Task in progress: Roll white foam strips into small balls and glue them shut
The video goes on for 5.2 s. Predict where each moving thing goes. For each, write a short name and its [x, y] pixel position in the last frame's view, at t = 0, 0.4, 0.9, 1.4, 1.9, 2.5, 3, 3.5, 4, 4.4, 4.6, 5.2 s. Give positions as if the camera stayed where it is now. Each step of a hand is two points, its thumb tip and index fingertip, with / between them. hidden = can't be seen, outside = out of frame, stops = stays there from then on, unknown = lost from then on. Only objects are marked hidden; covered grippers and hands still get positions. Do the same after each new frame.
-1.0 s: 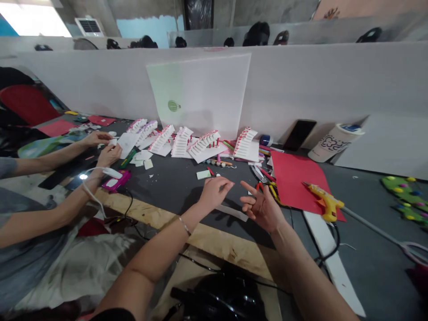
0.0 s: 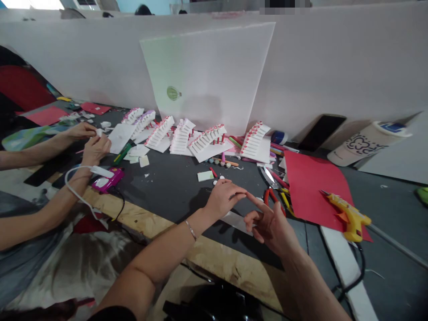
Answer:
white foam strip: [235, 220] [235, 220] [235, 220] [235, 220] [235, 220] [235, 220] [235, 220] [253, 191] [254, 200] [222, 224] [222, 224] [234, 220]
left hand: [246, 195]/[247, 195] [247, 197]/[243, 197] [240, 188]/[238, 193] [243, 192]/[244, 198] [243, 195]/[241, 200] [247, 195]/[241, 201] [234, 203]/[237, 198] [207, 227]/[209, 216] [191, 209]/[189, 214] [212, 219]/[215, 219] [205, 224]/[207, 223] [212, 218]/[213, 219]
right hand: [275, 200]/[243, 196] [276, 201]/[243, 198] [283, 199]/[251, 194] [268, 205]/[243, 198] [267, 205]/[245, 202] [271, 209]/[260, 191] [245, 217]/[245, 219] [262, 197]/[260, 199] [258, 210]/[253, 198] [241, 230]/[227, 222] [245, 232]/[235, 226] [258, 227]/[256, 227]

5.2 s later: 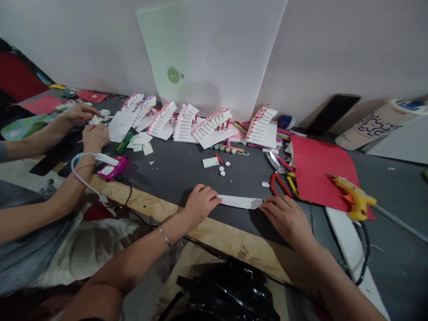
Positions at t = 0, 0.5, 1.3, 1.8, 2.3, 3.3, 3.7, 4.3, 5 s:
white foam strip: [239, 202] [248, 202] [247, 202] [244, 204] [249, 208] [242, 204] [246, 204] [249, 205] [245, 206]
left hand: [217, 201]/[218, 203] [225, 196]/[222, 199] [223, 196]/[217, 198] [223, 197]/[223, 194] [232, 204]/[228, 206] [225, 211]/[236, 205] [232, 211]/[235, 208] [235, 205]/[231, 207] [230, 205]/[227, 205]
right hand: [263, 208]/[260, 209] [269, 210]/[267, 214] [267, 209]/[271, 216] [266, 209]/[269, 210] [268, 215]/[264, 213] [252, 208]/[253, 211] [261, 209]/[263, 214] [256, 212]/[255, 214] [262, 214]/[261, 216]

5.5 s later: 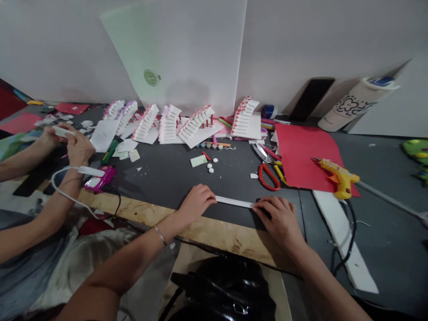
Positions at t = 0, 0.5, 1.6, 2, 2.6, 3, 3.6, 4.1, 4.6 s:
left hand: [216, 201]/[213, 202] [215, 201]/[213, 203] [213, 198]/[219, 202] [220, 208]/[220, 210] [222, 203]/[220, 205] [223, 202]/[221, 204] [224, 200]/[219, 203] [216, 197]/[214, 200] [216, 196]/[213, 197]
right hand: [256, 208]/[254, 208] [256, 207]/[258, 210] [257, 207]/[246, 206] [254, 215]/[243, 209] [250, 211]/[244, 211] [247, 207]/[244, 209] [249, 203]/[252, 207] stops

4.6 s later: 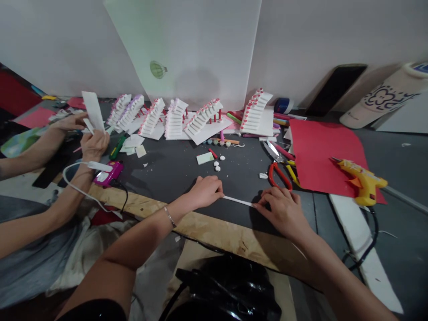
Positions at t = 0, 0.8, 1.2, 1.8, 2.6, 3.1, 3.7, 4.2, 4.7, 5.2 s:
white foam strip: [238, 201] [239, 201] [241, 202] [242, 201] [251, 164] [270, 164] [262, 169] [259, 168] [276, 165] [270, 164]
left hand: [222, 195]/[219, 196] [224, 205]/[225, 204] [226, 204]/[227, 204] [230, 196]/[229, 198] [236, 171]/[237, 180] [241, 176]/[236, 187] [241, 174]/[243, 176] [241, 180]/[242, 187] [244, 182]/[242, 187] [244, 184]/[247, 185]
right hand: [257, 202]/[261, 207] [256, 210]/[249, 210] [252, 204]/[253, 212] [255, 202]/[253, 206] [262, 165]/[252, 164] [262, 165]/[257, 167] [256, 170]/[250, 172] [246, 176]/[241, 174] [261, 168]/[256, 170] [253, 170]/[249, 173]

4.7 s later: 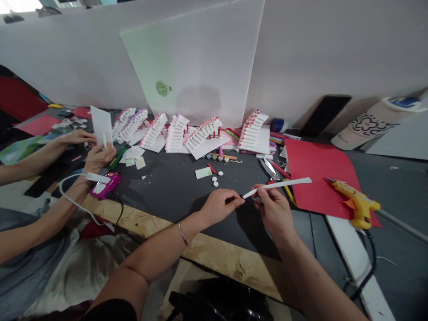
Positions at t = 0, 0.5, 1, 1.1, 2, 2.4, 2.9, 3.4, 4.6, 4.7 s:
white foam strip: [274, 185] [268, 184] [269, 183] [269, 184] [253, 189] [246, 218] stops
left hand: [243, 200]/[241, 205] [243, 203]/[246, 204] [249, 211]/[248, 199] [249, 210]/[246, 195] [229, 193]/[231, 190] [224, 212]/[224, 214] [229, 219]/[233, 221] [235, 216]/[232, 217] [233, 215]/[227, 215] [233, 215]/[227, 216]
right hand: [259, 187]/[255, 189] [252, 189]/[247, 190] [253, 189]/[249, 191] [253, 189]/[249, 191] [262, 189]/[262, 185] [259, 220]/[259, 219] [258, 230]/[254, 229] [257, 229]/[256, 230] [258, 222]/[261, 227] [258, 221]/[261, 227]

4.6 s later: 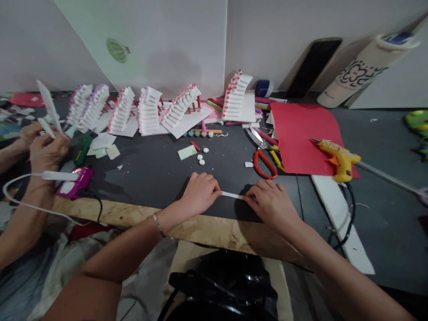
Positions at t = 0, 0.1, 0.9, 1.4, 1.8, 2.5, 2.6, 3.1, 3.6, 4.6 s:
white foam strip: [233, 195] [233, 196] [240, 197] [241, 197] [240, 197] [241, 196] [241, 196] [244, 197] [245, 198] [238, 197]
left hand: [221, 193]/[215, 194] [221, 193]/[215, 194] [233, 203]/[232, 203] [236, 199]/[231, 200] [236, 199]/[230, 201] [233, 196]/[229, 199] [232, 195]/[229, 199] [234, 197]/[239, 201] [233, 200]/[238, 200] [227, 195]/[223, 198]
right hand: [246, 194]/[250, 199] [246, 194]/[250, 199] [254, 204]/[251, 205] [255, 204]/[254, 203] [255, 203]/[247, 202] [249, 197]/[256, 201] [249, 197]/[257, 202] [251, 195]/[254, 195] [256, 201]/[252, 203] [254, 196]/[255, 201]

